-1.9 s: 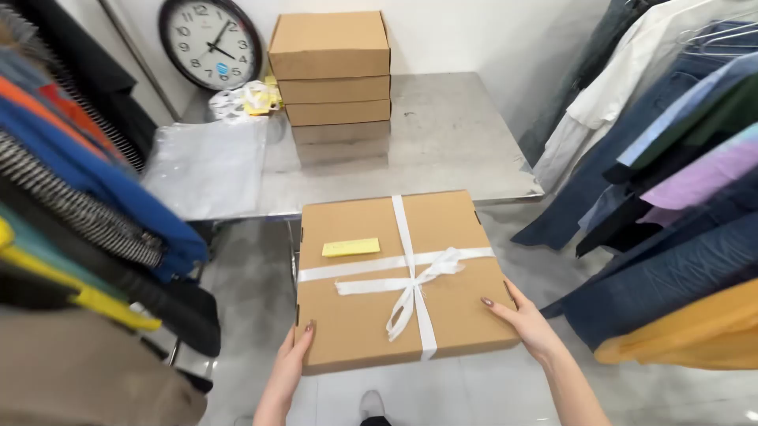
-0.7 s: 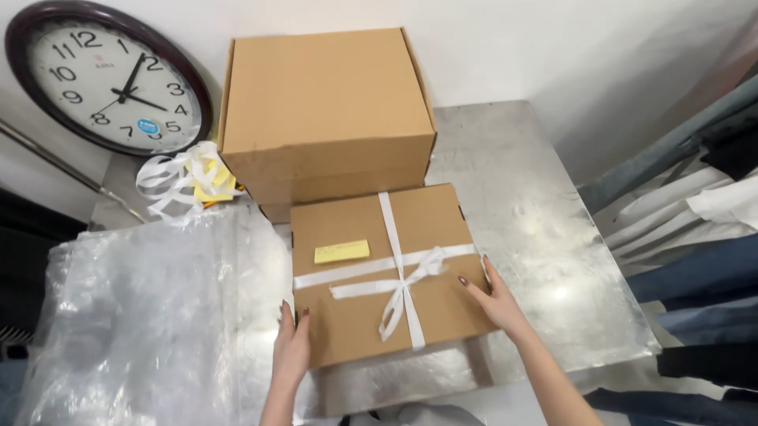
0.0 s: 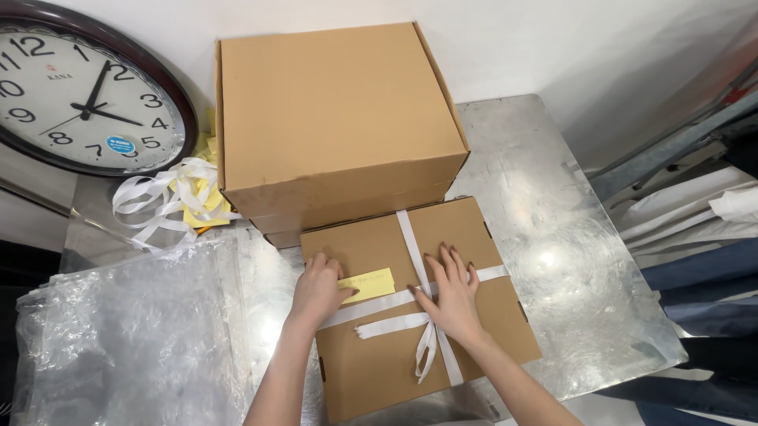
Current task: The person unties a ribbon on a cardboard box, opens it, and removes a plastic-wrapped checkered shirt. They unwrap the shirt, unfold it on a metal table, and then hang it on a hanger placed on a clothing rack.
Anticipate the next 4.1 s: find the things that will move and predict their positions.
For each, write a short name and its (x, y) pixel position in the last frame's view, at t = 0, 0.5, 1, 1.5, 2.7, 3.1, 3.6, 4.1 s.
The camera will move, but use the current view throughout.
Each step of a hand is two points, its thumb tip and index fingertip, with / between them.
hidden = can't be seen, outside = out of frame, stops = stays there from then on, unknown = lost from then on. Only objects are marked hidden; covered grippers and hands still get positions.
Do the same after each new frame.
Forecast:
yellow paper note: (367, 285) (356, 279) (196, 202) (198, 180) stops
white ribbon: (426, 310) (426, 310) (426, 310) (426, 310) (438, 318) (445, 315) (439, 312) (429, 302)
left hand: (349, 296)/(338, 283) (337, 288)/(322, 296) (184, 221)/(184, 221) (289, 288)/(288, 285) (411, 332)/(404, 328) (377, 326)/(379, 330) (275, 333)/(243, 342) (443, 337)/(430, 335)
right hand: (412, 288)/(426, 258) (413, 286)/(423, 260) (413, 285)/(420, 260) (431, 278)/(430, 255) (467, 323)/(470, 327) (503, 301)/(504, 302) (555, 287)/(558, 287) (473, 305)/(476, 289)

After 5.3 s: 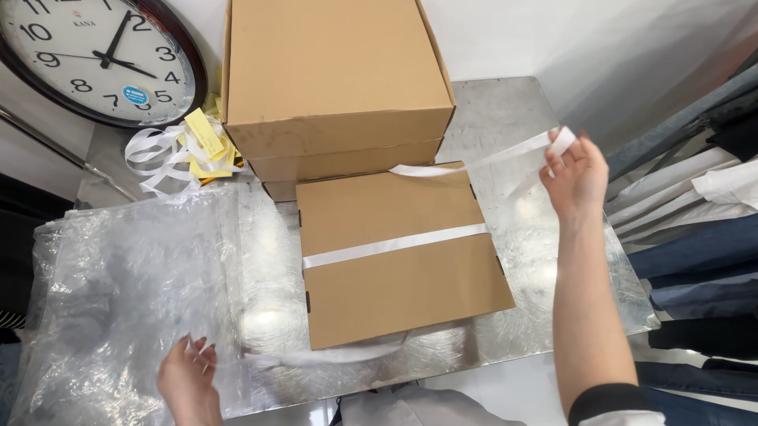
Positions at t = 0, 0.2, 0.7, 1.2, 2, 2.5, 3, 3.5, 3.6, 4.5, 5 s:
white ribbon: (397, 244) (395, 245) (396, 252) (395, 253) (399, 256) (395, 259) (396, 247) (410, 224) (410, 219) (417, 178) (360, 224)
left hand: (187, 340)/(190, 339) (225, 324)/(178, 339) (351, 271)/(341, 253) (353, 272)/(346, 257) (353, 276)/(345, 276) (354, 270)/(346, 273) (336, 255)/(333, 264) (322, 267)/(315, 284) (313, 263)/(318, 283) (391, 221)/(410, 232) (440, 229)/(444, 235)
right hand: (577, 139)/(559, 127) (509, 189)/(517, 194) (441, 250)/(444, 242) (441, 255)/(440, 234) (436, 262)/(439, 246) (431, 256)/(437, 251) (445, 250)/(452, 246) (501, 193)/(495, 208) (498, 187)/(492, 204) (478, 123)/(460, 155) (369, 219)/(385, 246)

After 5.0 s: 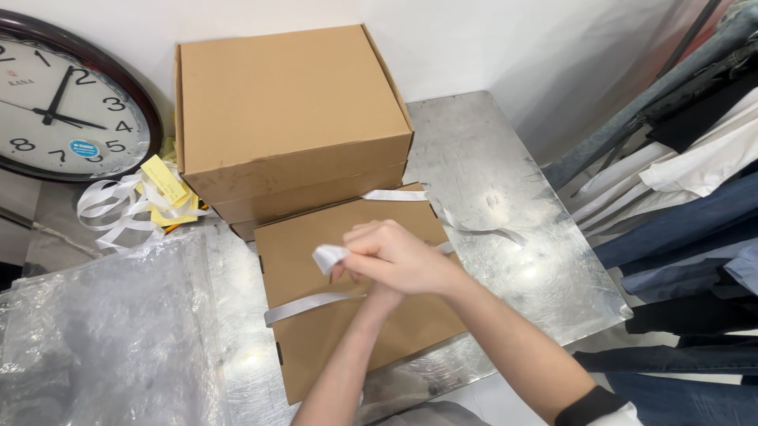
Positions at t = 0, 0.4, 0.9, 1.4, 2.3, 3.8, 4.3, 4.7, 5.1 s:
white ribbon: (330, 259) (377, 236) (409, 226) (346, 284) (265, 292) (165, 321) (151, 302) (35, 279) (46, 262)
left hand: (413, 251)/(417, 256) (408, 233)/(418, 265) (392, 230)/(410, 216) (388, 249)/(394, 240) (235, 324)/(223, 324) (237, 343)/(230, 323) (202, 308)/(203, 313) (31, 280)/(38, 285) (47, 258)/(29, 232)
right hand: (335, 259)/(355, 284) (442, 274)/(433, 247) (477, 168)/(472, 197) (346, 272)/(340, 279) (395, 265)/(391, 246) (324, 299)/(317, 270) (332, 279)/(339, 248) (292, 290)/(290, 248) (250, 347)/(237, 327)

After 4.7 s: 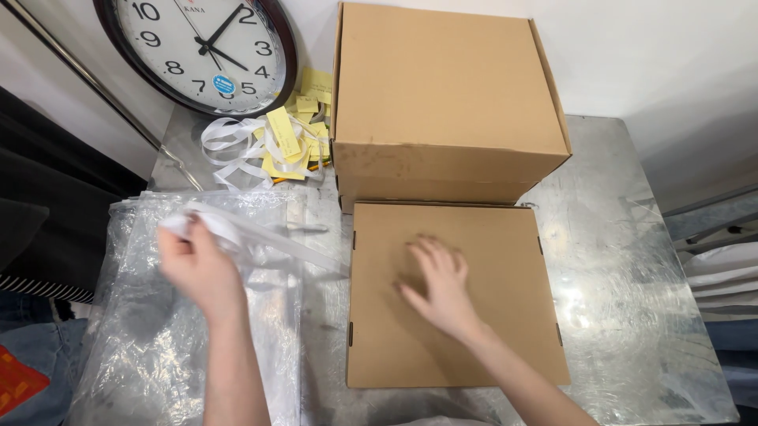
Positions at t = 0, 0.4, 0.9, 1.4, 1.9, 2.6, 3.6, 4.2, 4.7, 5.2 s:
flat cardboard box: (452, 293) (452, 293) (452, 293) (452, 293) (452, 293) (452, 293) (449, 303) (496, 269) (485, 309) (476, 302)
white ribbon: (219, 227) (239, 217) (293, 257) (294, 263) (242, 222) (273, 130) (285, 168) stops
left hand: (197, 218)/(201, 225) (216, 202)/(208, 173) (334, 273)/(329, 249) (321, 284)/(331, 277) (227, 219)/(224, 214) (281, 132)/(255, 125) (373, 273)/(359, 273) (347, 305)/(362, 265) (386, 345)/(377, 303) (405, 366)/(371, 337)
right hand: (400, 289)/(408, 247) (350, 334)/(340, 309) (346, 332)/(337, 309) (347, 328)/(338, 309) (348, 324)/(339, 306) (347, 321)/(336, 302) (546, 280)/(531, 289) (656, 294)/(611, 263) (616, 320)/(595, 290) (582, 355)/(572, 347)

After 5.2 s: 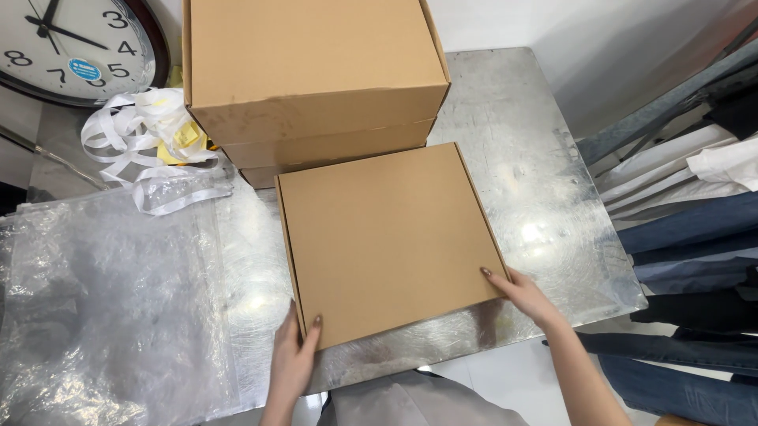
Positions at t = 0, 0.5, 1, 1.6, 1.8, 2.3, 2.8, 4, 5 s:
flat cardboard box: (391, 245) (396, 258) (401, 284) (410, 228) (392, 211) (373, 200) (359, 207) stops
plastic-wrapped checkered shirt: hidden hidden hidden (394, 261) (394, 261) (394, 261) (394, 261) (371, 252) (201, 317)
left hand: (318, 318)/(290, 300) (310, 344)/(290, 326) (318, 362)/(322, 415) (274, 209)/(153, 188) (272, 200)/(258, 191) (220, 152)/(211, 159) (293, 251)/(257, 234) (330, 255)/(311, 255) (114, 401)/(121, 388)
right hand: (487, 273)/(486, 268) (506, 292)/(495, 283) (513, 317)/(510, 331) (543, 169)/(615, 110) (498, 158)/(496, 146) (500, 115)/(504, 128) (459, 205)/(481, 175) (406, 237)/(420, 226) (181, 276)/(172, 247)

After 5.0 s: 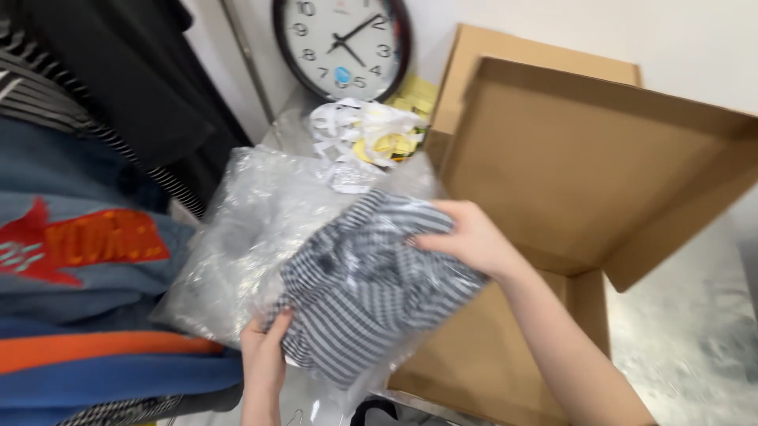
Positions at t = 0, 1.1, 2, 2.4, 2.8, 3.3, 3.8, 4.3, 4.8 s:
flat cardboard box: (545, 260) (525, 260) (527, 315) (531, 336) (506, 335) (508, 328) (597, 314) (611, 274) (614, 254)
plastic-wrapped checkered shirt: (373, 282) (297, 265) stops
left hand: (290, 309)/(293, 302) (454, 189)/(419, 171) (417, 258)/(414, 247) (425, 344)/(402, 294) (397, 386)/(408, 343) (383, 401)/(405, 341) (454, 251)/(432, 272) (467, 216)/(460, 199) (478, 215)/(452, 176)
right hand: (412, 244)/(408, 221) (672, 218)/(712, 212) (675, 326)/(652, 322) (718, 383)/(677, 367) outside/(644, 410) outside/(625, 415) outside outside outside

